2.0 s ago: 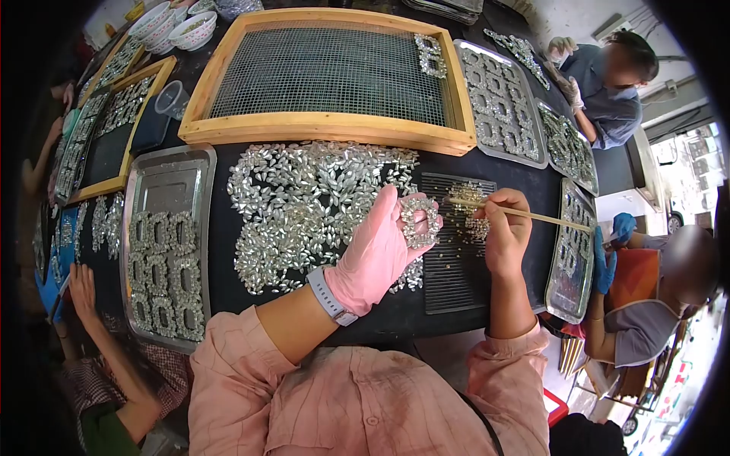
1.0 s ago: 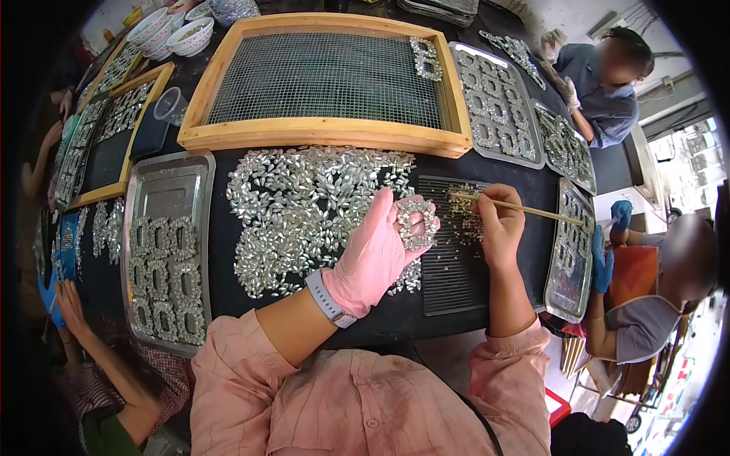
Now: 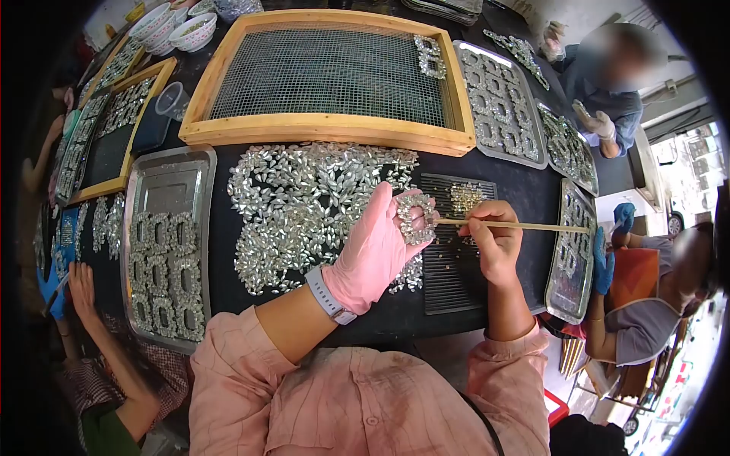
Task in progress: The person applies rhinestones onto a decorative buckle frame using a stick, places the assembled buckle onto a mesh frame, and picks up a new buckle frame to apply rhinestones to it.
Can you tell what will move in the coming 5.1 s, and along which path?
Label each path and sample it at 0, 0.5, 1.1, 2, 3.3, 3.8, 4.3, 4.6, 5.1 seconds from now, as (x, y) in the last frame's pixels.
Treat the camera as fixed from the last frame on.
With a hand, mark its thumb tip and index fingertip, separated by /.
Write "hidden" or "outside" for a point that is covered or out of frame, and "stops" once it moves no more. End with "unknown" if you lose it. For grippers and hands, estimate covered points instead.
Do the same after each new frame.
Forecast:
wooden picker stick: (513, 226) (522, 206) (511, 223) (524, 208) (512, 225) (511, 226) (525, 213) stops
right hand: (472, 220)/(476, 213) (486, 192)/(490, 188) (474, 222)/(478, 213) (487, 198)/(489, 192) (476, 219)/(479, 212) (472, 221)/(476, 212) (489, 197)/(492, 193) stops

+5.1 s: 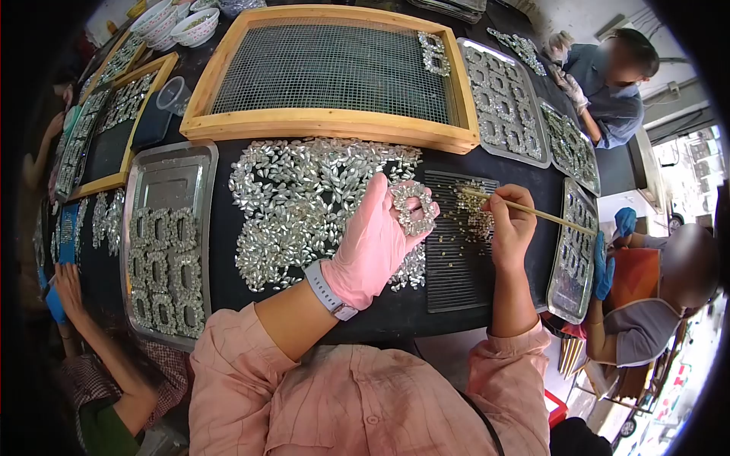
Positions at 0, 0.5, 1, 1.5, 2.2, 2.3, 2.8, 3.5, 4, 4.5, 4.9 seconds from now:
rhinestone buckle frame: (413, 207) (412, 206) (413, 206) (414, 208) (411, 220) (399, 222) (357, 213) (274, 233) (280, 228) (291, 233) (273, 228)
wooden picker stick: (528, 211) (522, 209) (506, 219) (511, 218) (552, 221) (551, 221) (519, 182) (428, 227) (406, 242) (405, 267) (403, 252)
left hand: (377, 171)/(417, 185) (377, 171)/(415, 186) (375, 169)/(415, 185) (375, 173)/(424, 182) (370, 178)/(424, 192) (357, 180)/(414, 193) (306, 183)/(360, 184) (217, 233)/(271, 207) (231, 219)/(283, 199) (244, 223)/(292, 206) (224, 223)/(272, 199)
right hand: (492, 195)/(495, 191) (498, 203)/(501, 196) (472, 220)/(475, 212) (488, 217)/(489, 208) (522, 205)/(525, 202) (518, 205)/(521, 199) (474, 172)/(476, 165) (365, 246)/(366, 236) (352, 259)/(352, 251) (346, 259)/(350, 255) (346, 255)/(346, 251)

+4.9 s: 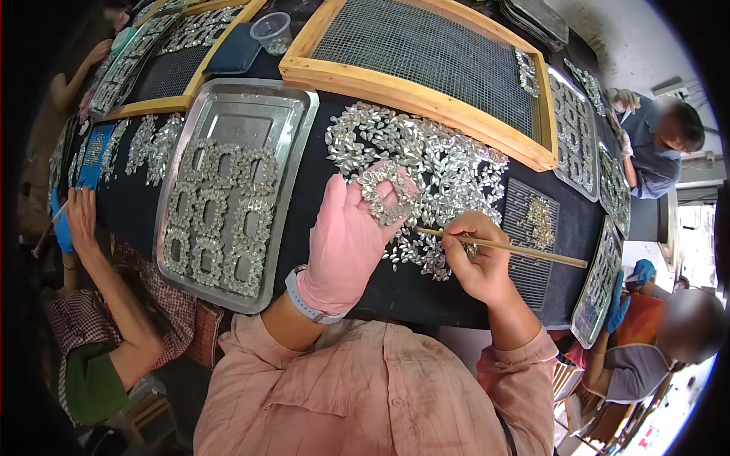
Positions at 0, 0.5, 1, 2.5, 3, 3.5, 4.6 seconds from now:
rhinestone buckle frame: (387, 194) (390, 199) (397, 203) (401, 205) (402, 206) (392, 201) (391, 201)
wooden picker stick: (502, 246) (503, 265) (487, 286) (488, 288) (484, 289) (517, 253) (503, 255)
left hand: (331, 174)/(389, 165) (339, 179)/(391, 168) (350, 183)/(399, 176) (347, 184)/(402, 175) (349, 183)/(405, 175) (343, 180)/(394, 173) (338, 182)/(391, 171)
right hand: (445, 238)/(449, 234) (449, 240)/(455, 239) (440, 245)/(444, 244) (442, 249)/(447, 246) (439, 251)/(443, 248) (468, 229)/(473, 225) (445, 250)/(449, 245)

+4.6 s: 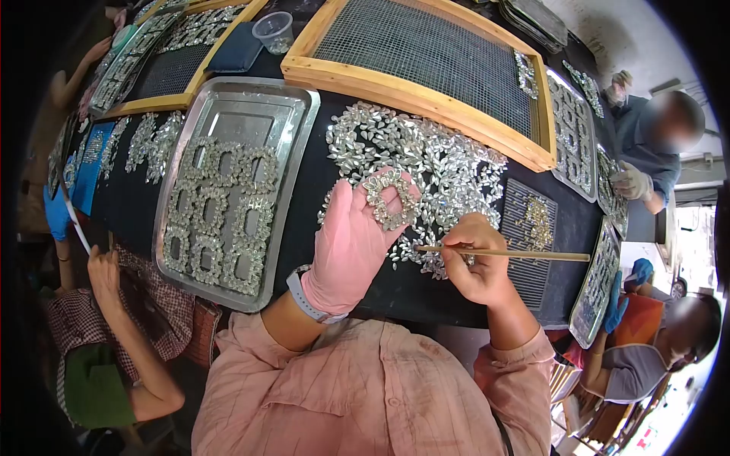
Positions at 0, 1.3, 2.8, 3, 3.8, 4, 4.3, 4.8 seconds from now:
rhinestone buckle frame: (391, 199) (382, 194) (405, 207) (405, 207) (408, 210) (410, 212) (424, 222) (496, 251)
wooden picker stick: (503, 253) (491, 258) (497, 274) (497, 275) (513, 273) (542, 260) (581, 281) (573, 296)
left hand: (339, 180)/(392, 170) (326, 177)/(381, 164) (352, 182)/(408, 177) (352, 182)/(408, 178) (355, 182)/(413, 179) (357, 179)/(419, 181) (377, 183)/(438, 191) (462, 204)/(515, 228)
right hand: (445, 248)/(449, 244) (433, 245)/(436, 244) (441, 244)/(445, 244) (443, 246)/(447, 244) (468, 246)/(470, 243) (511, 226)/(516, 219) (564, 251)/(572, 245) (555, 272)/(561, 269)

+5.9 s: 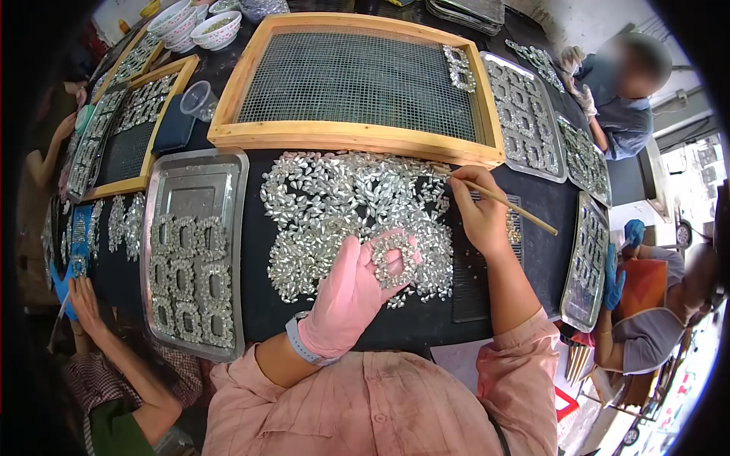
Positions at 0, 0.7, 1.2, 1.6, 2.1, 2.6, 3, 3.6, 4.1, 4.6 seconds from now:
rhinestone buckle frame: (395, 261) (392, 259) (387, 253) (390, 256) (391, 257) (392, 258) (388, 259) (386, 259) (384, 254) (380, 251)
wooden picker stick: (504, 202) (491, 200) (491, 246) (477, 271) (477, 275) (479, 273) (514, 200) (505, 200) (504, 208) (488, 258)
left hand: (353, 236)/(403, 234) (349, 237)/(396, 232) (340, 233)/(389, 230) (346, 232)/(397, 227) (347, 232)/(399, 229) (349, 231)/(402, 231) (363, 239)/(398, 232) (358, 242)/(395, 233) (338, 232)/(389, 227) (333, 232)/(385, 223)
right hand: (455, 181)/(456, 177) (441, 195)/(444, 189) (437, 237)/(441, 232) (422, 255)/(422, 249) (421, 260)/(422, 254) (424, 257)/(426, 253) (466, 184)/(470, 181) (456, 188)/(458, 184) (453, 198)/(457, 193) (432, 251)/(436, 249)

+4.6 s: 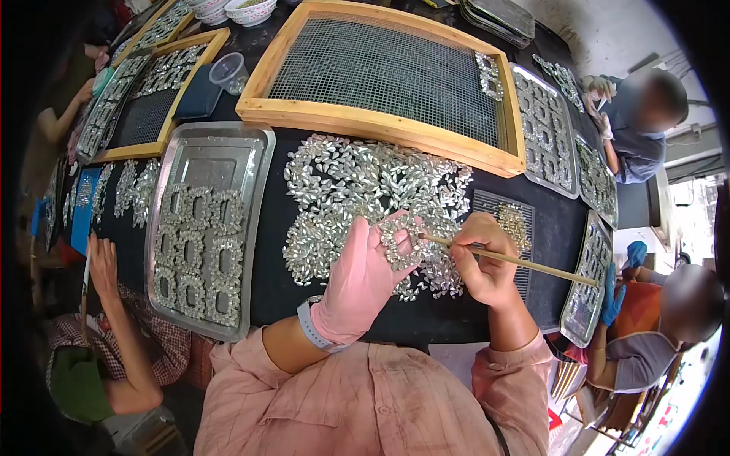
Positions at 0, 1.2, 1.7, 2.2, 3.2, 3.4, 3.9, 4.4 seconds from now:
wooden picker stick: (508, 259) (507, 265) (524, 206) (520, 204) (489, 291) (488, 294) (517, 281) (518, 207)
left hand: (359, 218)/(410, 215) (360, 219)/(411, 216) (359, 220)/(409, 216) (357, 221)/(410, 217) (347, 212)/(394, 208) (349, 217)/(396, 212) (350, 214)/(406, 208) (358, 217)/(413, 214)
right hand: (455, 247)/(460, 245) (453, 251)/(456, 248) (482, 188)/(485, 184) (479, 189)/(481, 184) (442, 265)/(440, 262) (440, 265)/(439, 263) (464, 244)/(467, 237) (471, 196)/(476, 189)

